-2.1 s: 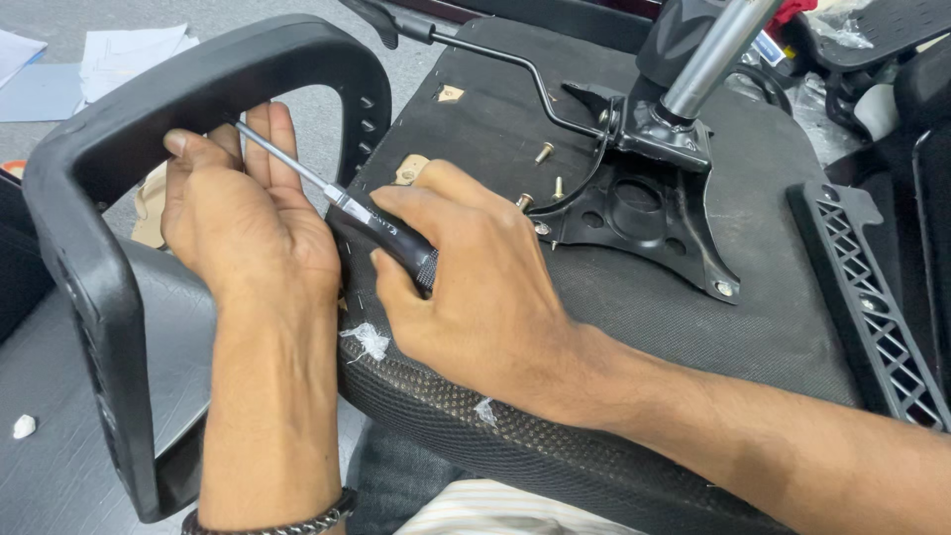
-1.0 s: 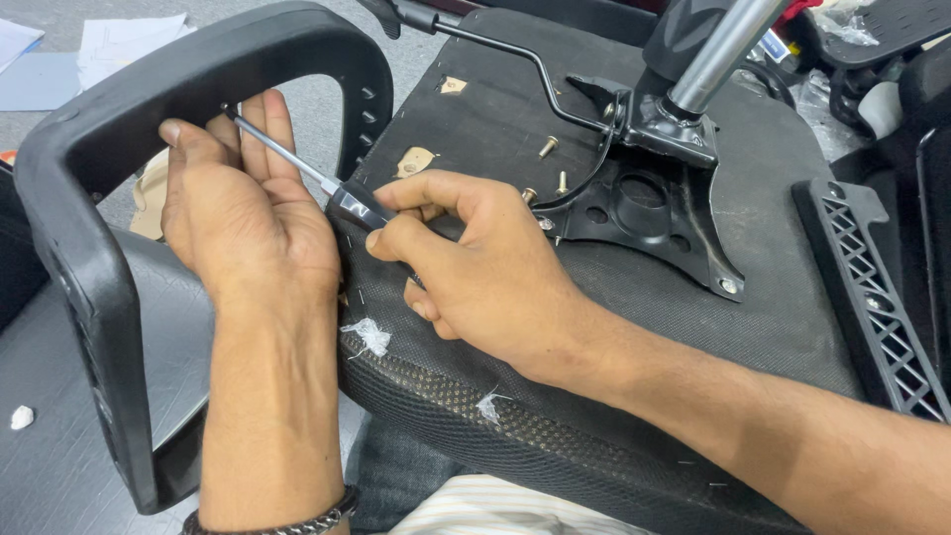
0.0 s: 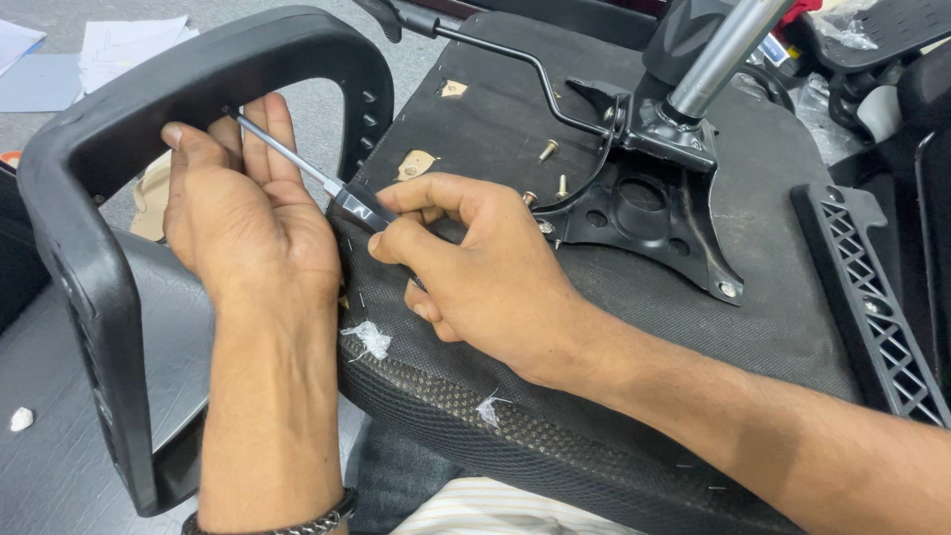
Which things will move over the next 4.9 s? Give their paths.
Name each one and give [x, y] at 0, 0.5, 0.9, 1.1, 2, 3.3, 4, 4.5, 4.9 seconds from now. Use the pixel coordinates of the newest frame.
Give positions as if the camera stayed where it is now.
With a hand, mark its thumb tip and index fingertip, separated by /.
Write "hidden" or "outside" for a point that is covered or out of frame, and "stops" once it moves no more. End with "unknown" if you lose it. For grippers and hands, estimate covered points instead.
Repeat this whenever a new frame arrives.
black plastic loop armrest: [157, 91] [156, 90] [156, 92] [154, 91] [148, 94] [135, 97] stops
left hand: [165, 131]/[222, 111] [165, 131]/[221, 112] [165, 130]/[221, 116] [163, 130]/[218, 117] [160, 136]/[212, 118] [128, 137]/[197, 150] [115, 123]/[194, 143] [133, 148]/[200, 159] [141, 145]/[202, 156]
right hand: [381, 241]/[374, 202] [378, 239]/[374, 197] [373, 239]/[366, 204] [414, 217]/[379, 260] [378, 221]/[359, 255] [367, 198]/[364, 234] [377, 217]/[360, 251] [388, 219]/[374, 265] [338, 262]/[335, 207]

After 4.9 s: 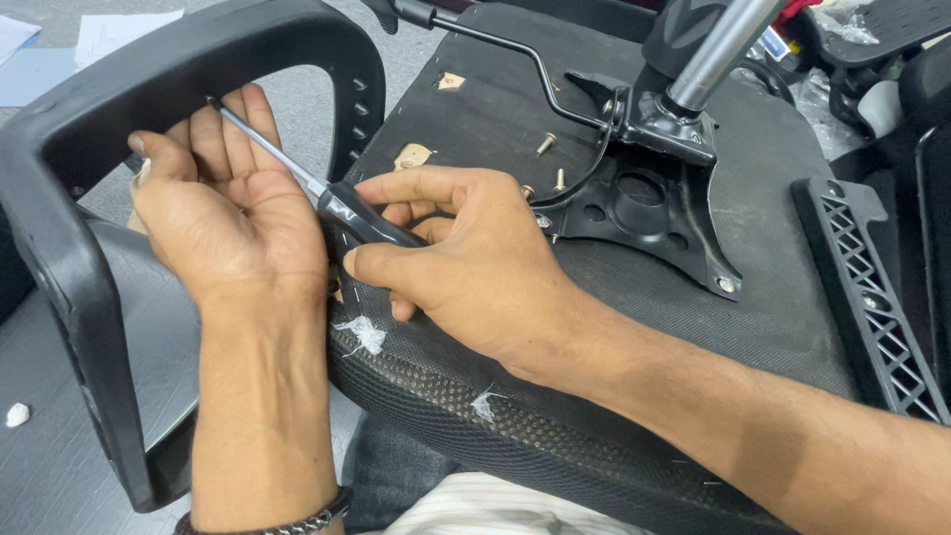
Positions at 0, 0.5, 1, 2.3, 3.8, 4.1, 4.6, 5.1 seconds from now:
black-handled screwdriver: [340, 205] [341, 200] [345, 213] [481, 197] hidden [502, 236] stops
black plastic loop armrest: [134, 85] [134, 83] [134, 84] [149, 84] [147, 75] [154, 74] stops
small silver screw: [210, 100] [207, 101] [212, 124] [221, 174] [220, 170] [224, 165] [220, 165] hidden
left hand: [140, 133]/[201, 146] [135, 136]/[199, 146] [140, 128]/[195, 159] [167, 153]/[189, 157] [138, 152]/[202, 78] [126, 123]/[196, 120] [149, 158]/[206, 115] [158, 170]/[203, 137]
right hand: [336, 254]/[334, 199] [345, 250]/[348, 160] [376, 236]/[365, 198] [527, 216]/[484, 192] [346, 163]/[342, 157] [255, 187]/[238, 164] [221, 144]/[205, 124] [214, 163]/[214, 135]

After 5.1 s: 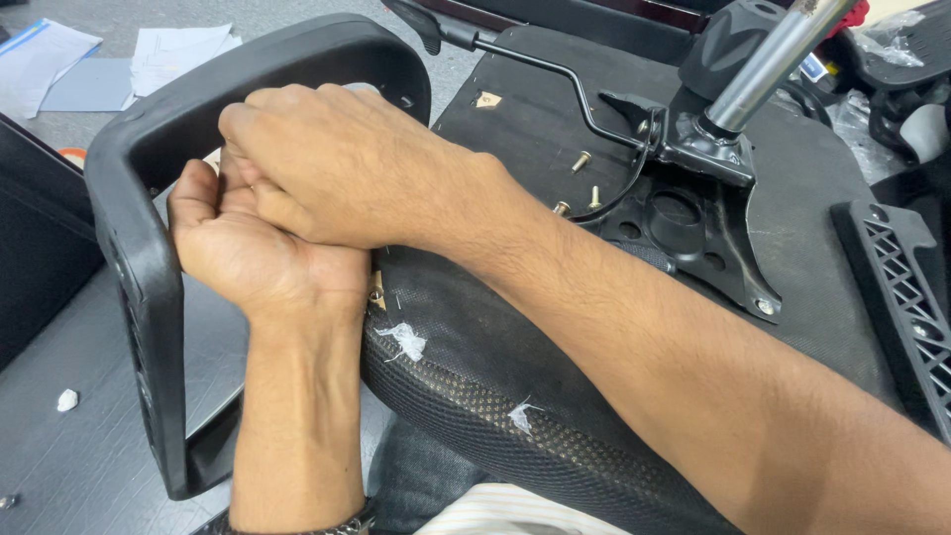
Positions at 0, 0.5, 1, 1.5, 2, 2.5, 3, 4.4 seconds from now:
black plastic loop armrest: [208, 98] [210, 95] [233, 104] [237, 103] [186, 108] [128, 156] [57, 206] [95, 274]
left hand: [207, 186]/[250, 155] [194, 160]/[258, 93] [200, 146]/[268, 118] [202, 106]/[270, 96] [216, 74]/[221, 78] [163, 117]/[173, 140] [157, 149]/[189, 190] [212, 264]/[215, 266]
right hand: [260, 180]/[260, 154] [422, 145]/[436, 146] [557, 223]/[560, 224] [535, 195]/[537, 197] [436, 255]/[447, 232] [413, 231]/[436, 210] [268, 242]/[276, 207] [297, 323]/[304, 321]

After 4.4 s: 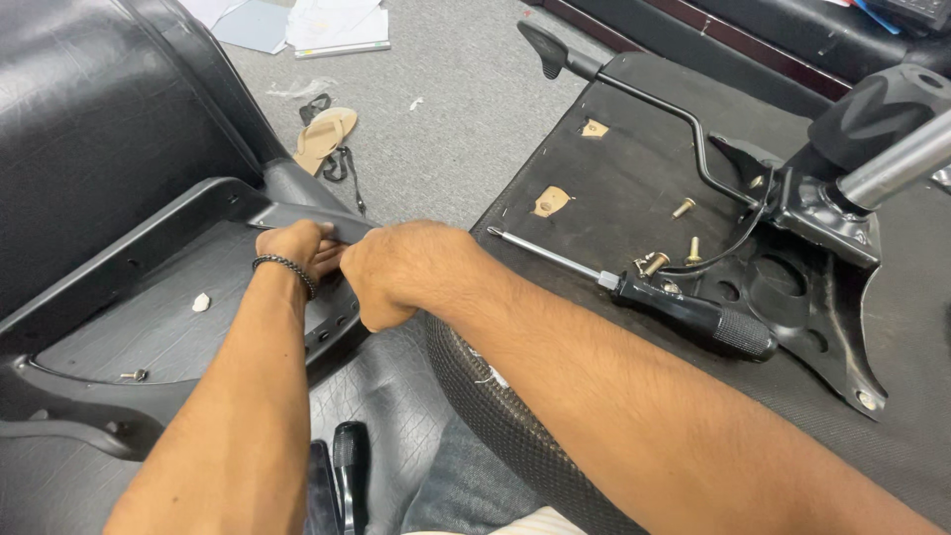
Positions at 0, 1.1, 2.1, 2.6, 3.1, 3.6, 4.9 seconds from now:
black-handled screwdriver: [627, 290] [627, 290] [796, 298] [789, 307] [795, 306] [787, 300] [803, 299]
black plastic loop armrest: [253, 220] [339, 258] stops
brass bolt: [654, 263] [654, 263] [654, 263] [654, 263] [654, 263] [654, 263] [676, 288]
left hand: [328, 228]/[329, 229] [577, 150]/[551, 172] [680, 217]/[673, 156] [683, 290]/[688, 265] [674, 278]/[667, 267] [684, 277]/[664, 279] [665, 274]/[666, 271]
right hand: [401, 304]/[405, 302] [614, 160]/[624, 188] [833, 352]/[845, 329] [807, 372]/[837, 325] [753, 355]/[738, 319] [741, 336]/[749, 318] [703, 313]/[700, 288]

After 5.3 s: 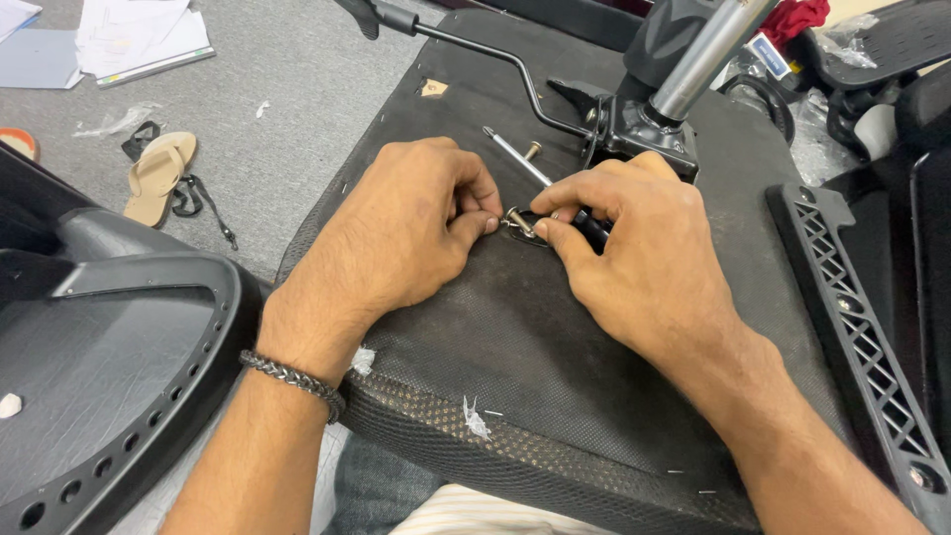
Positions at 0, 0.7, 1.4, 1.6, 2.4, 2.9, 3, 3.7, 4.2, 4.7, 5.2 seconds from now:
brass bolt: [520, 221] [516, 215] [515, 212] [512, 213] [523, 198] [620, 135] [635, 134] [573, 144] [533, 150] [554, 102] [540, 126]
brass bolt: [532, 150] [532, 150] [532, 150] [532, 150] [532, 150] [532, 150] [532, 150] [532, 150] [538, 134] [544, 120] hidden
thin brass screw: [553, 190] [553, 190] [553, 190] [553, 190] [553, 190] [553, 190] [553, 190] hidden hidden [532, 158] hidden
left hand: [486, 215]/[482, 210] [485, 214]/[487, 208] [487, 217]/[496, 199] [489, 215]/[494, 202] [492, 201]/[496, 197] [514, 217]/[517, 206] [510, 220]/[508, 214] [475, 203]/[487, 196] [460, 206]/[460, 203] [460, 210]/[463, 207] [457, 203]/[454, 204]
right hand: [545, 226]/[538, 207] [541, 230]/[531, 211] [539, 222]/[528, 196] [529, 228]/[522, 209] [537, 189]/[535, 177] [638, 131]/[614, 142] [642, 131]/[619, 142] [553, 186]/[592, 171] [523, 125]/[538, 167] [528, 137]/[541, 128] [544, 168]/[533, 146]

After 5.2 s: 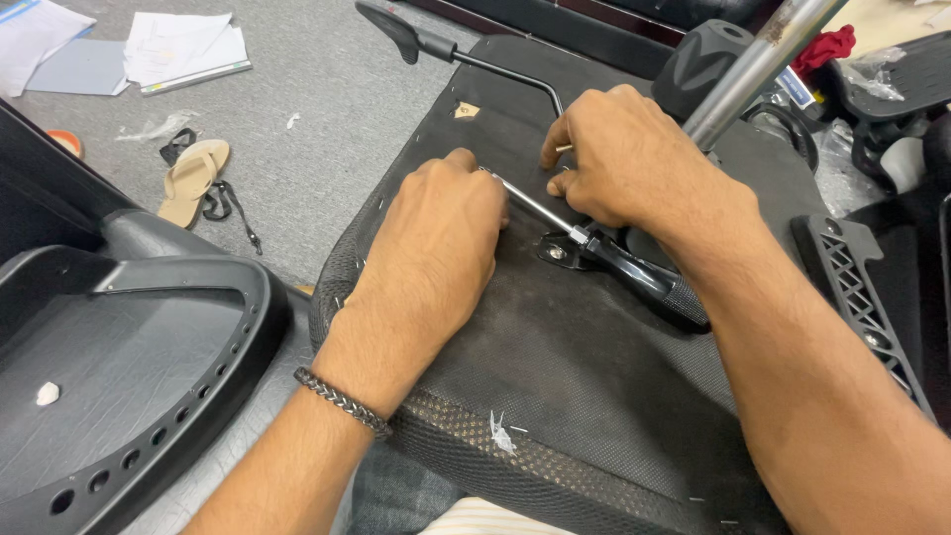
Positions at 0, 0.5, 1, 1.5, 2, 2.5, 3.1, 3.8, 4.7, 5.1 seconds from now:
brass bolt: [563, 149] [567, 109] hidden hidden hidden [510, 125] [459, 193] [443, 191] [438, 203] [253, 219]
brass bolt: hidden hidden hidden hidden hidden [510, 134] [476, 167] [443, 199] [434, 213] [254, 236]
left hand: [480, 221]/[477, 221] [483, 165]/[479, 170] [395, 113]/[418, 109] [417, 133]/[445, 141] [422, 146]/[452, 154] [385, 133]/[452, 145] [426, 170]/[465, 147] [415, 160]/[468, 132] [420, 177]/[441, 139] [217, 214]/[233, 160]
right hand: [565, 188]/[555, 167] [554, 123]/[556, 133] [502, 163]/[487, 167] [526, 206]/[507, 177] [518, 207]/[504, 199] [482, 132]/[490, 129] [437, 198]/[433, 173] [539, 132]/[518, 126] [475, 143]/[457, 139] [273, 218]/[263, 202]

